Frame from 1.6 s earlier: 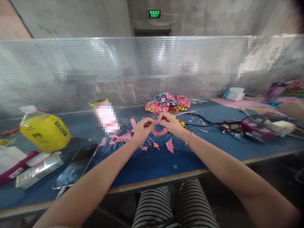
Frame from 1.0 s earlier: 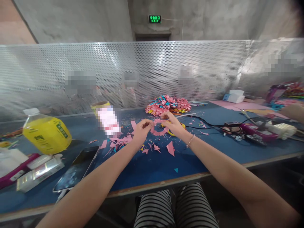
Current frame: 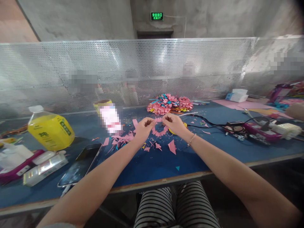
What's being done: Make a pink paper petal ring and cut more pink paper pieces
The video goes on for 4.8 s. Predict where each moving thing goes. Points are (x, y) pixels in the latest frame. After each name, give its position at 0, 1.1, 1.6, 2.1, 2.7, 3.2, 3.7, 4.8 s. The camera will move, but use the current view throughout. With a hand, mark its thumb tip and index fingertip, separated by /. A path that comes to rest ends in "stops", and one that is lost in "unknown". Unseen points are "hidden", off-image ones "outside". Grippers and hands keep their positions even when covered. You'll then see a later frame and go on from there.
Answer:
pink paper petal ring: (160, 128) (156, 128) (156, 128) stops
yellow hot glue gun: (184, 124) hidden (173, 120) (171, 118) (168, 114) (168, 115) (167, 115) (173, 116)
left hand: (156, 121)/(155, 123) (152, 121)/(151, 123) (151, 121)/(151, 123) (152, 122)/(151, 124) (150, 125)/(149, 127) (151, 125)/(149, 127) (151, 125)/(150, 126) (151, 124)/(150, 125)
right hand: (164, 121)/(163, 122) (166, 118)/(168, 123) (175, 121)/(178, 123) unknown

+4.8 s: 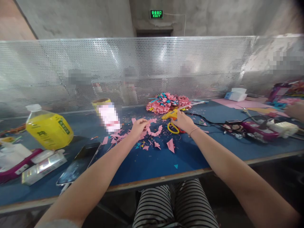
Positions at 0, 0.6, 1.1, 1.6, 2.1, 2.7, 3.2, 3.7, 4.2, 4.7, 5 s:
pink paper petal ring: (154, 129) (153, 129) (153, 130) (154, 129) (151, 134) (150, 135) (150, 138) (155, 140) (156, 141) (156, 138) (155, 135)
yellow hot glue gun: (171, 115) (181, 122) stops
pointed pink paper piece: (171, 145) (170, 146) (166, 140) (159, 124) (159, 119) (159, 129) (158, 129) (160, 121) (159, 122) (163, 120) (163, 118)
left hand: (150, 122)/(149, 123) (150, 123)/(146, 124) (146, 125)/(145, 126) (155, 122)/(154, 123) (158, 123)/(157, 124) (145, 128)/(139, 135) (145, 138)/(142, 140) (153, 134)/(151, 133) (155, 136)/(153, 133) (156, 129)/(153, 130) (153, 128)/(152, 128)
right hand: (172, 121)/(176, 115) (168, 146)/(171, 139) (169, 137)/(166, 139) (162, 120)/(160, 122) (157, 122)/(159, 118) (158, 129)/(159, 132) (158, 131)/(160, 133) (159, 123)/(158, 122) (160, 121)/(156, 122) (163, 124)/(161, 118) (163, 119)/(167, 115)

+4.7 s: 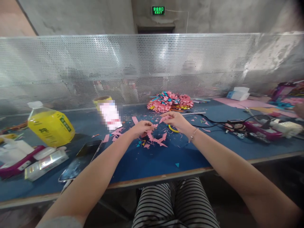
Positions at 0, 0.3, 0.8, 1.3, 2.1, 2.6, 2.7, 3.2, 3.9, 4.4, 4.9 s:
pink paper petal ring: (157, 136) (156, 134) (157, 133) (156, 129) (157, 130) (158, 130) (158, 130) (158, 130) (158, 129) stops
left hand: (157, 128)/(154, 129) (154, 127)/(153, 126) (156, 124)/(153, 125) (154, 121)/(152, 123) (156, 122)/(154, 124) stops
right hand: (164, 122)/(162, 117) (165, 118)/(168, 113) (163, 119)/(166, 118) (160, 121)/(161, 120) (159, 121)/(161, 122) (159, 120)/(165, 119) (159, 120)/(166, 119) (160, 120)/(164, 118) (161, 120)/(162, 117) stops

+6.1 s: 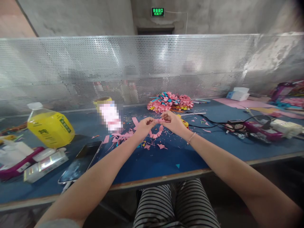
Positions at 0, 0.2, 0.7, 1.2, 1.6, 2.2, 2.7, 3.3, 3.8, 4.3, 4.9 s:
left hand: (158, 121)/(157, 123) (158, 121)/(156, 123) (154, 118)/(153, 121) (151, 115)/(148, 118) (152, 116)/(150, 119) (151, 118)/(151, 120) (152, 118)/(152, 121) stops
right hand: (161, 123)/(162, 118) (160, 123)/(161, 118) (162, 120)/(162, 117) (158, 129)/(157, 123) (162, 123)/(163, 117) (162, 121)/(161, 115) (163, 119)/(163, 118) stops

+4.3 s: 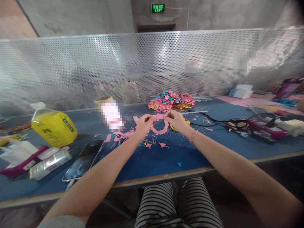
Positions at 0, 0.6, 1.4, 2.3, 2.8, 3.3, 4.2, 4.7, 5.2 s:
pink paper petal ring: (160, 125) (160, 125) (159, 130) (158, 138) stops
yellow hot glue gun: (187, 122) (187, 122) (187, 122) (176, 118) (174, 117) (175, 112) (170, 118) stops
left hand: (154, 117)/(155, 119) (155, 118)/(155, 120) (154, 115)/(153, 119) (158, 130)/(160, 128) (159, 133)/(159, 131) (154, 131)/(158, 130) (156, 133)/(158, 131) stops
right hand: (164, 117)/(166, 117) (164, 118)/(165, 118) (162, 122)/(163, 121) (177, 122)/(180, 122) (172, 120)/(179, 119) (177, 117)/(180, 113) (176, 123)/(176, 117) stops

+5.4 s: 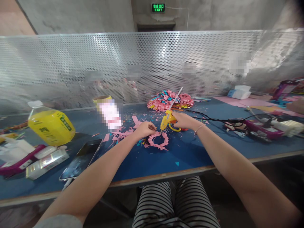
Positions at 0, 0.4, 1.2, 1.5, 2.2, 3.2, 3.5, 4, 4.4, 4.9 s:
pink paper petal ring: (158, 139) (158, 139) (158, 140) (158, 139) (157, 133) (157, 129) (158, 129) (159, 128) stops
yellow hot glue gun: (167, 119) (167, 120) (169, 119) (177, 117) (183, 119) stops
left hand: (155, 134)/(156, 131) (155, 134)/(157, 132) (155, 134)/(157, 133) (155, 133)/(157, 132) (154, 128)/(154, 126) (154, 122)/(155, 121) (155, 122)/(155, 122) (155, 122)/(156, 121) stops
right hand: (174, 124)/(173, 119) (175, 124)/(173, 120) (175, 122)/(174, 118) (176, 120)/(179, 116) (161, 130)/(167, 134) (160, 123)/(162, 124) (161, 122)/(162, 124) (162, 122)/(162, 122) stops

